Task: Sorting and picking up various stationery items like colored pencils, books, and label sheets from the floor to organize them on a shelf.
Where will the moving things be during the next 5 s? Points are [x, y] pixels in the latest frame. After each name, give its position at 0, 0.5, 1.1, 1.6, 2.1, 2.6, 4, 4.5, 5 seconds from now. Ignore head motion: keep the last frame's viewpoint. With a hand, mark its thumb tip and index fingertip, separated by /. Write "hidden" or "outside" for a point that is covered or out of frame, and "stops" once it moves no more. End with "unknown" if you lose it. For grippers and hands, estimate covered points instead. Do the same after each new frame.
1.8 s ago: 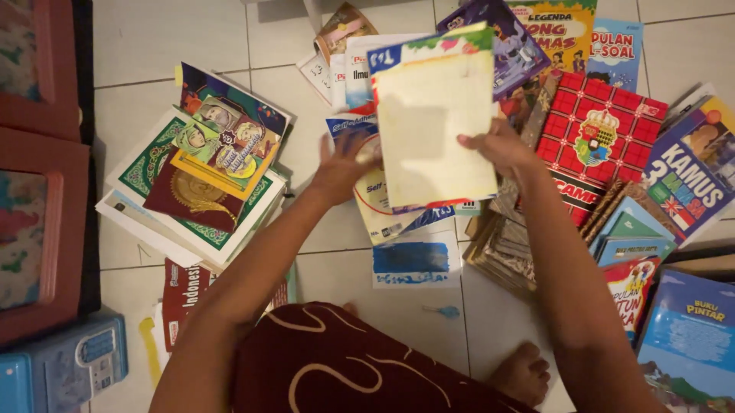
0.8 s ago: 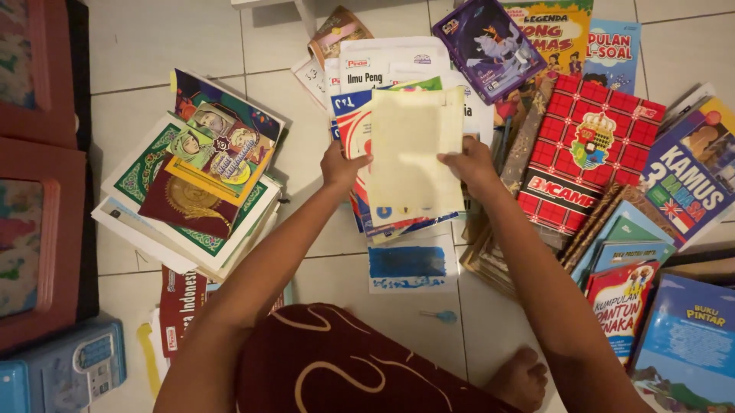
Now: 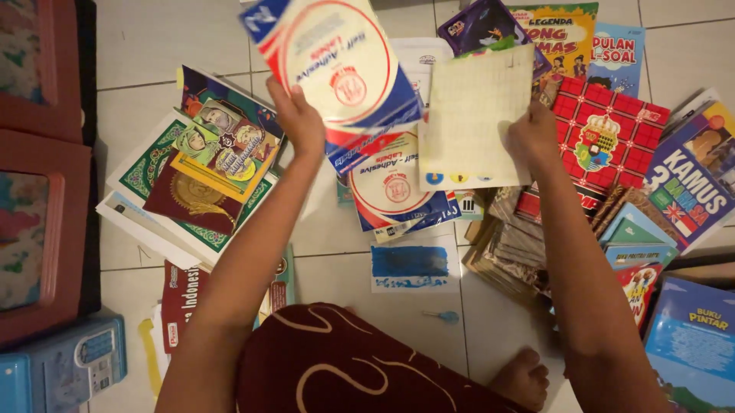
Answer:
pale yellow label sheets: [477, 115] [501, 94] [472, 157] [472, 157] [472, 157] [472, 109] [436, 120] [454, 94] [429, 131]
red, blue and yellow self-adhesive label pack: [339, 71] [409, 99] [484, 59] [501, 49] [384, 85] [337, 80] [296, 68] [300, 57] [334, 75]
red, blue and yellow self-adhesive label pack: [393, 181] [393, 181] [363, 145] [368, 128] [366, 171] stops
left hand: [302, 86]/[282, 69] [357, 114]/[362, 118] [319, 142]/[315, 122] [323, 126]/[322, 108] [363, 105]/[352, 88] [329, 98]/[306, 81] [286, 89]/[261, 73] [289, 84]/[266, 70] [314, 95]/[303, 84]
right hand: [518, 129]/[516, 112] [458, 119]/[467, 98] [512, 88]/[528, 71] [539, 75]/[551, 67] [433, 127]/[456, 107] [427, 173]/[437, 134] [472, 132]/[476, 134] [483, 123]/[492, 115] [445, 151]/[458, 146]

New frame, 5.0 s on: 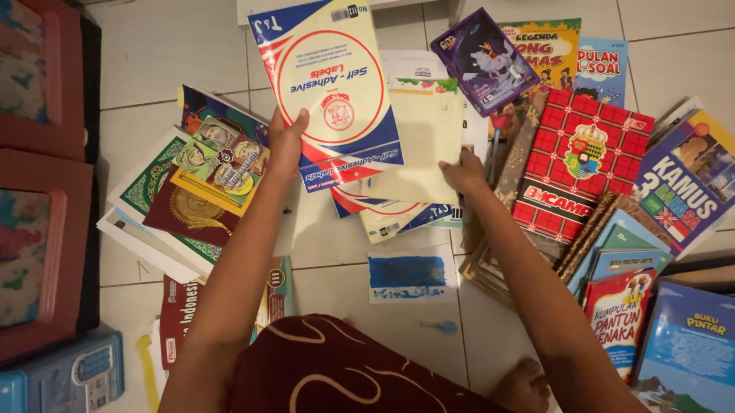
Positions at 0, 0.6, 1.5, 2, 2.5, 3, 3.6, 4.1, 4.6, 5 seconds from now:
pale yellow label sheets: [423, 143] [472, 73] [397, 121] [405, 108] [410, 117] [417, 70] [421, 62] outside hidden hidden
red, blue and yellow self-adhesive label pack: [330, 92] [323, 104] [373, 113] [374, 111] [374, 114] [385, 87] [388, 101] outside hidden hidden
sheet of colorful round stickers: [413, 89] [467, 62] [403, 31] [408, 7] [424, 15] [430, 5] [415, 30] outside hidden hidden
left hand: [311, 111]/[300, 101] [307, 118]/[300, 110] [362, 115]/[351, 91] [356, 101]/[354, 92] [367, 115]/[357, 94] [386, 89]/[375, 77] [391, 91]/[376, 85] outside unknown
right hand: [440, 162]/[452, 157] [495, 106]/[503, 95] [440, 136]/[442, 134] [449, 124]/[456, 113] [446, 132]/[454, 121] [450, 92]/[450, 83] [452, 94]/[463, 89] outside unknown

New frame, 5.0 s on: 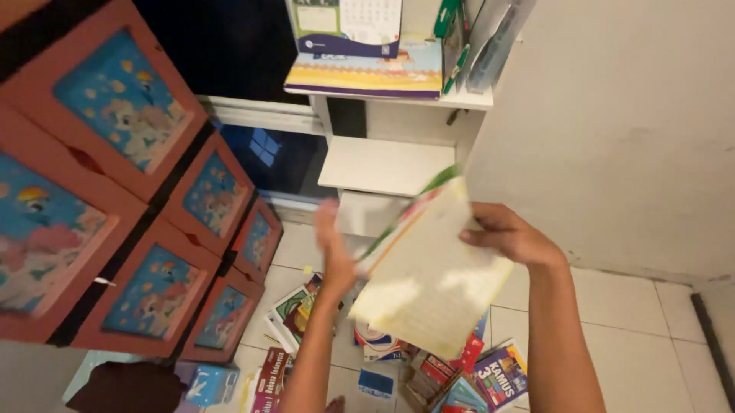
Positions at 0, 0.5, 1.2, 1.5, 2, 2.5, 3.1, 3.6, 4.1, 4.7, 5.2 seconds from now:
pale yellow label sheets: [434, 275] [493, 46] outside [305, 17] [348, 28] outside [369, 1] [357, 13] [330, 21] outside outside
red, blue and yellow self-adhesive label pack: [385, 243] [388, 166] [220, 62] [265, 57] [318, 21] [282, 17] outside outside [298, 10] [230, 28] [238, 38]
sheet of colorful round stickers: [423, 197] outside outside outside outside outside [429, 8] [419, 41] [415, 41] [391, 46] [384, 36]
left hand: [365, 233]/[336, 204] [351, 131]/[365, 129] outside/[247, 5] [242, 20]/[270, 23] [244, 19]/[307, 11] [250, 14]/[254, 9] outside [240, 9]/[240, 9] [266, 29]/[275, 26] [226, 9]/outside [254, 33]/[273, 20]
right hand: [458, 241]/[442, 224] [520, 83]/[526, 59] outside [356, 43]/[355, 47] [394, 67]/[396, 70] [436, 28]/[457, 9] [372, 56]/[382, 49] [384, 54]/[390, 48] [375, 81]/[353, 52] [304, 71]/[330, 37] [272, 94]/[287, 61]

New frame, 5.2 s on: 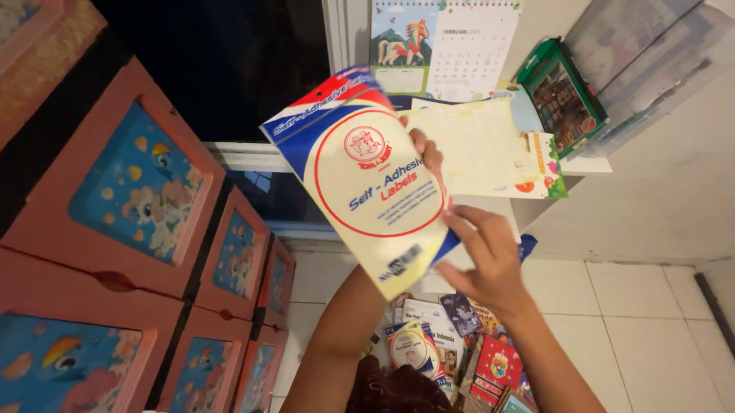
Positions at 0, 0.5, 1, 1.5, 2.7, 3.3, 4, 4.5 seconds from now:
red, blue and yellow self-adhesive label pack: [365, 178] [392, 134] [364, 153] [380, 157] [357, 179] [333, 173] [355, 182] [312, 175]
left hand: [372, 160]/[390, 140] [430, 195]/[404, 171] [434, 208]/[415, 182] [451, 211]/[430, 173] [430, 202]/[405, 171] [404, 202]/[371, 174] [424, 213]/[399, 181] [391, 199]/[379, 193]
right hand: [428, 259]/[444, 217] [442, 232]/[475, 189] [465, 228]/[480, 206] [472, 226]/[474, 228] [445, 205]/[467, 189] [477, 197]/[476, 195] [508, 142]/[504, 151] [525, 143]/[526, 134]

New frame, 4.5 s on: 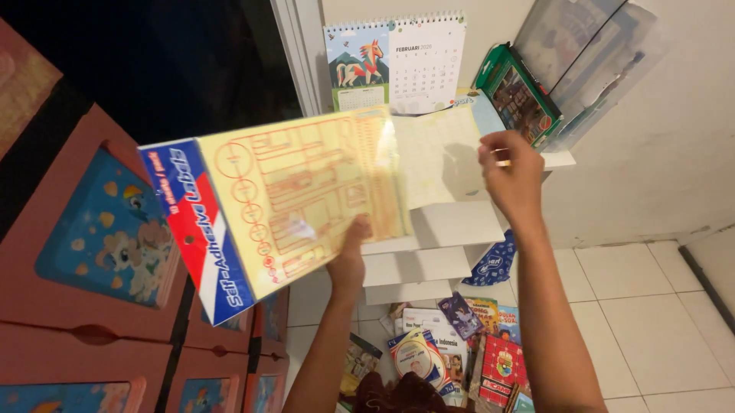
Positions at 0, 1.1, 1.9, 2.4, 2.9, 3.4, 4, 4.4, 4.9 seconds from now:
pale yellow label sheets: [442, 155] [493, 103] [455, 285] [468, 273] [523, 205] [639, 140] [454, 166] [463, 167] [503, 134]
red, blue and yellow self-adhesive label pack: [281, 204] [288, 196] [347, 142] [367, 120] [354, 115] [432, 188] [416, 208] [415, 199] [388, 154]
sheet of colorful round stickers: [506, 171] [506, 171] [506, 171] [506, 171] [506, 171] [506, 171] [506, 171] [506, 171] [465, 181]
left hand: [363, 219]/[351, 214] [360, 209]/[339, 191] [363, 180]/[347, 163] [381, 163]/[356, 144] [378, 175]/[362, 142] [421, 170]/[424, 166] [391, 164]/[386, 150] [394, 157]/[375, 128] [368, 113]/[365, 89]
right hand: [485, 149]/[485, 141] [568, 119]/[569, 124] [446, 178]/[441, 176] [457, 190]/[451, 183] [584, 156]/[581, 169] [723, 174]/[725, 175] [450, 219]/[446, 216] [465, 215]/[457, 212] [511, 195]/[524, 174]

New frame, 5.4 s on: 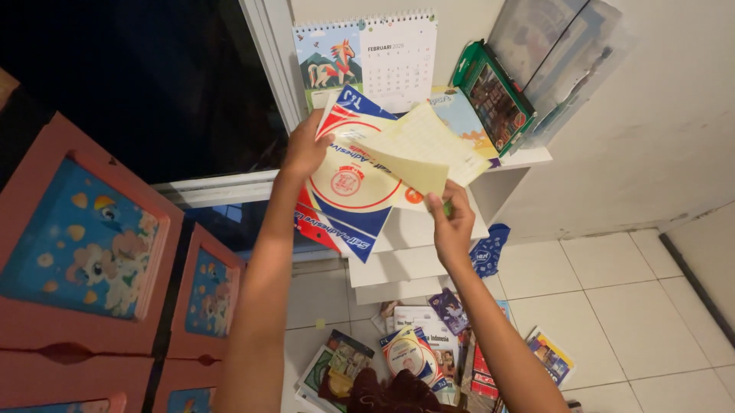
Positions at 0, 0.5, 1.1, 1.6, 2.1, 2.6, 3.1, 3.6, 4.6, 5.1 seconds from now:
pale yellow label sheets: [419, 149] [467, 141] [558, 48] [522, 117] [502, 114] [493, 112] [438, 148] [415, 146] stops
red, blue and yellow self-adhesive label pack: [354, 172] [355, 179] [351, 151] [362, 171] [351, 167] [341, 151] [320, 124] [386, 257] [371, 258] [386, 272]
sheet of colorful round stickers: [419, 195] [429, 213] [505, 3] [497, 67] [480, 76] [473, 61] [466, 85] stops
left hand: [335, 138]/[332, 113] [326, 126]/[329, 123] [365, 106]/[382, 98] [433, 175]/[413, 151] [415, 161]/[421, 153] [369, 162]/[352, 97] [295, 145]/[263, 108] [367, 193]/[341, 139] [352, 203]/[358, 208] [353, 215]/[354, 221]
right hand: [433, 193]/[432, 201] [510, 168]/[511, 178] [536, 124]/[529, 112] [534, 155]/[526, 154] [532, 160]/[531, 158] [467, 162]/[464, 155] [423, 211]/[423, 169] [377, 201]/[385, 174] [403, 232]/[409, 220] [413, 237]/[415, 236]

